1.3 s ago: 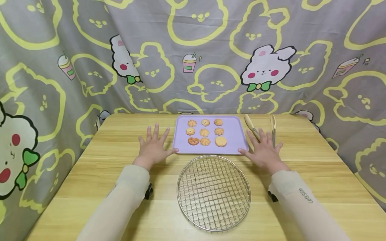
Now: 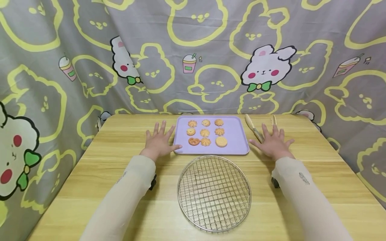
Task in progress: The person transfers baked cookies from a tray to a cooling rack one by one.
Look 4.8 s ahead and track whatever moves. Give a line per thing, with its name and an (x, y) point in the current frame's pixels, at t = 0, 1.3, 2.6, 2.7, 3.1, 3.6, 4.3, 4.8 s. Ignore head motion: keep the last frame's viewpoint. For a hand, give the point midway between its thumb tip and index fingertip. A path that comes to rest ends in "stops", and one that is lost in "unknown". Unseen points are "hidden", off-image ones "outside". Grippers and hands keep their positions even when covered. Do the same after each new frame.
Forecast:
right hand: (258, 131) (269, 134) (269, 137) (270, 137) (273, 135) (273, 135) (268, 131) (261, 132)

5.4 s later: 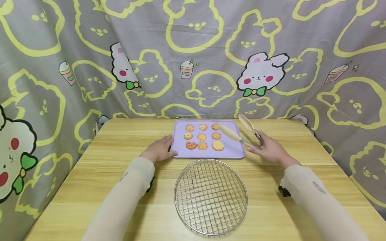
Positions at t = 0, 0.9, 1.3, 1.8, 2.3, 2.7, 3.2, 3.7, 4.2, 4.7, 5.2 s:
metal tongs with cream tips: (250, 138) (242, 145) (240, 147) (240, 150) (240, 150) (240, 151) (239, 148) (235, 148) (230, 154) (222, 163) (218, 171)
round yellow sandwich cookie: (218, 145) (218, 145) (218, 145) (218, 145) (218, 145) (218, 145) (217, 142) (212, 142) (204, 149) (197, 160) (191, 172)
right hand: (253, 139) (247, 149) (246, 150) (246, 152) (246, 152) (246, 152) (247, 151) (242, 152) (237, 158) (230, 166) (226, 174)

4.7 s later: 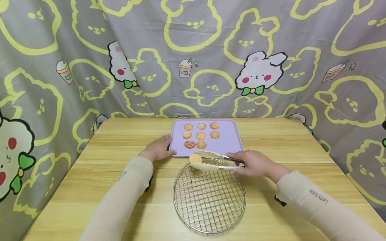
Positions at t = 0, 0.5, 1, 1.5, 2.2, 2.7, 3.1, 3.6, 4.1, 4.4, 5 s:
metal tongs with cream tips: (221, 162) (217, 170) (213, 178) (212, 183) (212, 183) (212, 181) (213, 178) (214, 171) (216, 158) (217, 154) (219, 150)
round yellow sandwich cookie: (195, 159) (189, 171) (185, 181) (184, 186) (185, 189) stops
right hand: (229, 164) (224, 173) (220, 181) (220, 183) (219, 184) (219, 181) (218, 178) (219, 172) (223, 159) (224, 156) (227, 152)

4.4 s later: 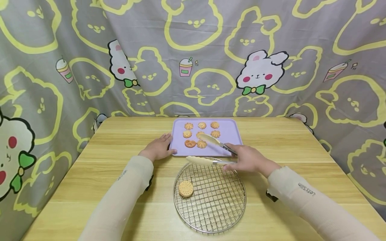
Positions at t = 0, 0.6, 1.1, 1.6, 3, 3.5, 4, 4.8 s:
metal tongs with cream tips: (218, 153) (220, 150) (220, 150) (220, 149) (222, 150) (224, 148) (224, 152) (221, 161)
flower-shaped swirl cookie: (201, 144) (201, 144) (201, 144) (201, 144) (203, 143) (203, 140) (202, 145) (195, 157)
right hand: (225, 156) (228, 152) (228, 151) (227, 153) (229, 153) (233, 151) (233, 155) (230, 163)

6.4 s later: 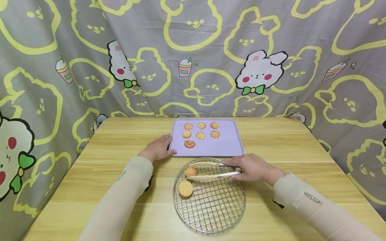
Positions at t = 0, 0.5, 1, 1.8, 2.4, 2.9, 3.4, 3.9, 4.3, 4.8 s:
metal tongs with cream tips: (218, 170) (218, 170) (218, 167) (216, 157) (213, 152) (212, 151) (210, 149) (208, 148) stops
right hand: (226, 173) (226, 173) (226, 168) (224, 159) (221, 154) (219, 152) (216, 151) (214, 150) stops

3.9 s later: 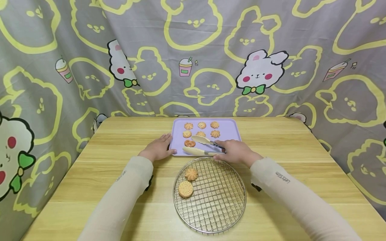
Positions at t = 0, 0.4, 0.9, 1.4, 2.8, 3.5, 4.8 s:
metal tongs with cream tips: (208, 148) (207, 147) (207, 147) (208, 147) (215, 150) (223, 160) (226, 188)
brown pretzel-shaped cookie: (189, 143) (189, 143) (189, 143) (190, 143) (192, 144) (196, 156) (197, 192)
right hand: (214, 150) (214, 150) (213, 149) (214, 150) (222, 152) (230, 163) (236, 189)

